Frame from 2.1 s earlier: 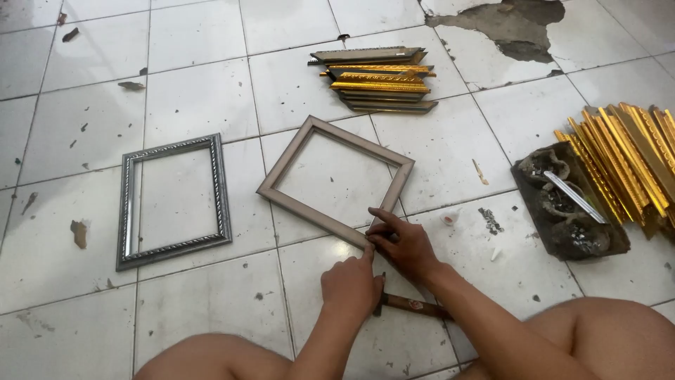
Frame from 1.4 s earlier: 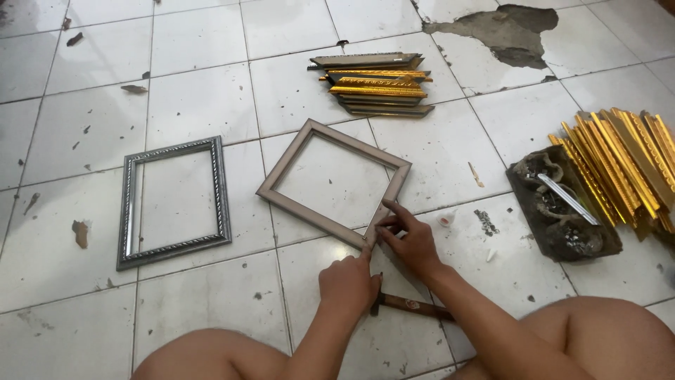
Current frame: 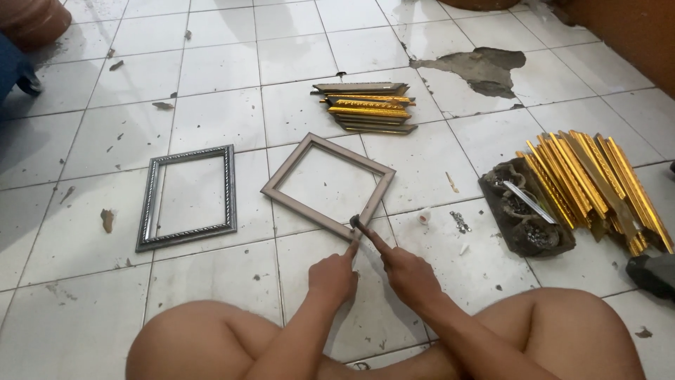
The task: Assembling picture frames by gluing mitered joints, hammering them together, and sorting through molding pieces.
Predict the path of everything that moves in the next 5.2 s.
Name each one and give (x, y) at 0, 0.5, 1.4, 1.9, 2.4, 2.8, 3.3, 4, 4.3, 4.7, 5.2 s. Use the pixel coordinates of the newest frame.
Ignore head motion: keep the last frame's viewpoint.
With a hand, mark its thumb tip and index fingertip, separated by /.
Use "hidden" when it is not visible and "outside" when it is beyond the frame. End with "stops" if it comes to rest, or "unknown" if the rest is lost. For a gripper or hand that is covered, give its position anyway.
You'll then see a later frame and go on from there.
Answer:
silver picture frame with brown back: (328, 186) (327, 185) (329, 184) (330, 184) (329, 183) (330, 185) (330, 216) (331, 188) (336, 181) stops
hammer with wooden handle: (380, 246) (380, 246) (379, 250) (381, 250) (381, 250) (404, 252) (380, 298) (395, 302) stops
left hand: (354, 275)/(353, 245) (355, 274)/(354, 244) (357, 277)/(353, 248) (356, 274)/(353, 246) (356, 275)/(353, 248) (356, 274)/(355, 246) (344, 265)/(347, 255) (357, 270)/(355, 236) (362, 268)/(354, 228) stops
right hand: (382, 256)/(369, 228) (380, 256)/(367, 229) (381, 261)/(366, 233) (381, 260)/(367, 232) (381, 262)/(368, 234) (400, 250)/(406, 267) (378, 308)/(379, 294) (436, 257)/(437, 263) (483, 225)/(481, 224) (471, 232)/(467, 231) (462, 232)/(467, 232)

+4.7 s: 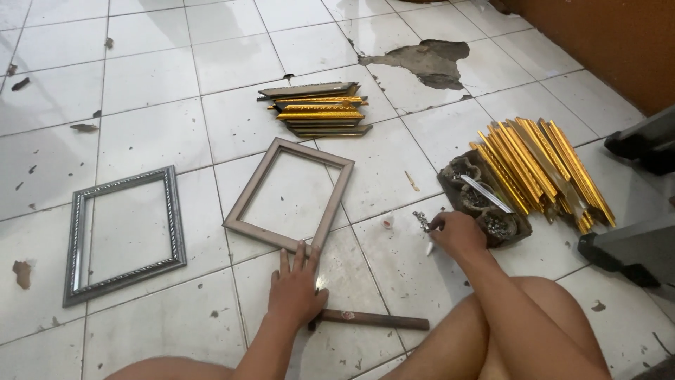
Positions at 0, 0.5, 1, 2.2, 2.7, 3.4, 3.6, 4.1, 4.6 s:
right hand: (433, 234)/(430, 232) (424, 235)/(429, 233) (430, 224)/(433, 227) (360, 254)/(357, 243) (350, 237)/(345, 219) (317, 246)/(304, 218) stops

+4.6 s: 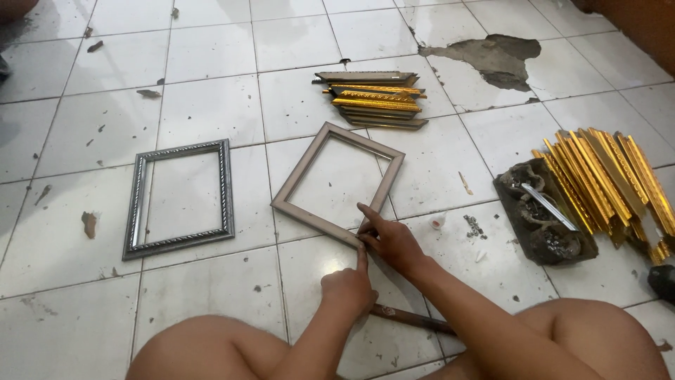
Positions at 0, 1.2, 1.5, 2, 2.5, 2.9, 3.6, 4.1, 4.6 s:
hammer with wooden handle: (404, 316) (394, 261) (391, 266) (389, 265) (388, 265) (390, 255) (392, 258) (418, 282) (418, 282)
left hand: (372, 292)/(362, 245) (367, 286)/(363, 252) (365, 289)/(361, 255) (365, 287)/(363, 248) (364, 288)/(363, 248) (363, 285)/(363, 250) (364, 288)/(361, 257) (362, 257)/(359, 265) (370, 259)/(360, 276)
right hand: (364, 238)/(358, 205) (396, 280)/(385, 248) (387, 280)/(374, 247) (391, 282)/(373, 245) (391, 282)/(372, 244) (390, 272)/(383, 233) (394, 273)/(389, 246) (434, 276)/(435, 271) (490, 241)/(486, 242)

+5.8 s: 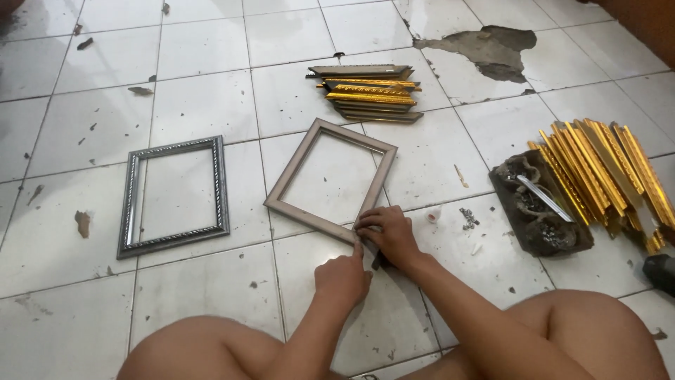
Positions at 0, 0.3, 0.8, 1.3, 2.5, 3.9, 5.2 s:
hammer with wooden handle: (406, 270) (406, 270) (406, 270) (406, 270) (385, 268) (393, 264) (420, 301)
left hand: (368, 273)/(357, 247) (371, 272)/(359, 247) (371, 273)/(359, 248) (371, 272)/(361, 247) (360, 286)/(355, 253) (357, 284)/(352, 254) (337, 253)/(337, 236)
right hand: (359, 229)/(358, 226) (357, 232)/(356, 228) (356, 234)/(353, 230) (364, 230)/(361, 218) (385, 274)/(369, 247) (387, 263)/(376, 227) (399, 269)/(405, 279)

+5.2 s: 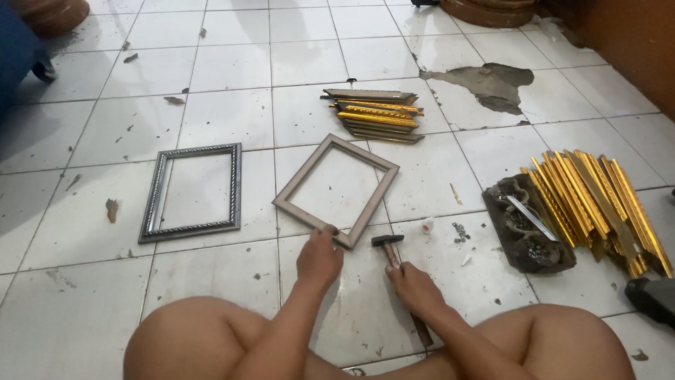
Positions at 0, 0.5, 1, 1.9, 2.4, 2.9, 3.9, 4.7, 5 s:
silver picture frame with brown back: (336, 189) (333, 200) (352, 206) (349, 201) (327, 199) (336, 203) (323, 178) (319, 183) (318, 181)
hammer with wooden handle: (402, 283) (389, 291) (402, 258) stops
small white glue bottle: (426, 227) (426, 227) (426, 227) (426, 227) (426, 227) (426, 227) (425, 225) (410, 212) (400, 214)
left hand: (335, 249)/(336, 235) (315, 259)/(331, 250) (354, 261)/(360, 248) (364, 207)/(362, 217) (319, 208)/(321, 212) (350, 229)/(346, 230) (340, 209)/(339, 212) (328, 194)/(328, 203) (324, 183)/(327, 192)
right hand: (390, 267)/(396, 278) (376, 267)/(384, 257) (385, 232)/(369, 240) (374, 225)/(358, 216) (363, 235)/(348, 247) (377, 225)/(376, 242) (409, 220)/(401, 222) (403, 212)/(399, 214) (388, 217)/(393, 208)

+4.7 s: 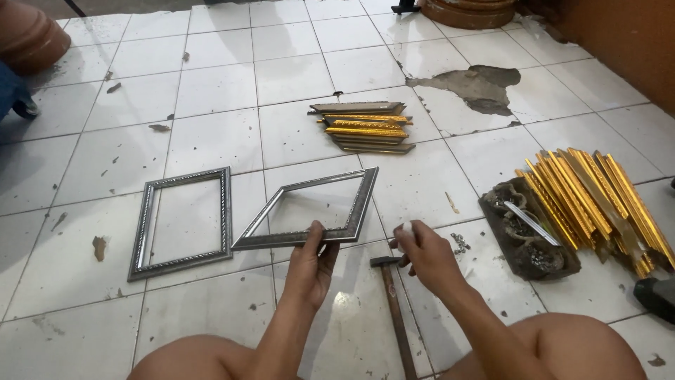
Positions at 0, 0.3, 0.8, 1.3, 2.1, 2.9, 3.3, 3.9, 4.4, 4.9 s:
silver picture frame with brown back: (309, 209) (307, 208) (307, 209) (306, 209) (306, 209) (307, 209) (303, 221) (302, 223) (320, 203) (294, 196)
small white glue bottle: (406, 230) (394, 236) (392, 240) (389, 234) (389, 242) (392, 238) (440, 248) stops
left hand: (319, 220)/(320, 228) (313, 211)/(317, 218) (315, 212)/(316, 218) (315, 211)/(315, 218) (315, 212)/(315, 219) (316, 212)/(317, 218) (339, 223)/(331, 228) (342, 225)/(335, 232) (343, 225)/(339, 227) (281, 218)/(296, 234)
right hand: (397, 233)/(394, 234) (382, 244)/(386, 233) (377, 242)/(381, 231) (379, 244)/(386, 220) (379, 253)/(390, 236) (385, 248)/(394, 232) (424, 254)/(439, 239) (363, 241)/(397, 231) (443, 214)/(390, 218) (400, 199)/(360, 195)

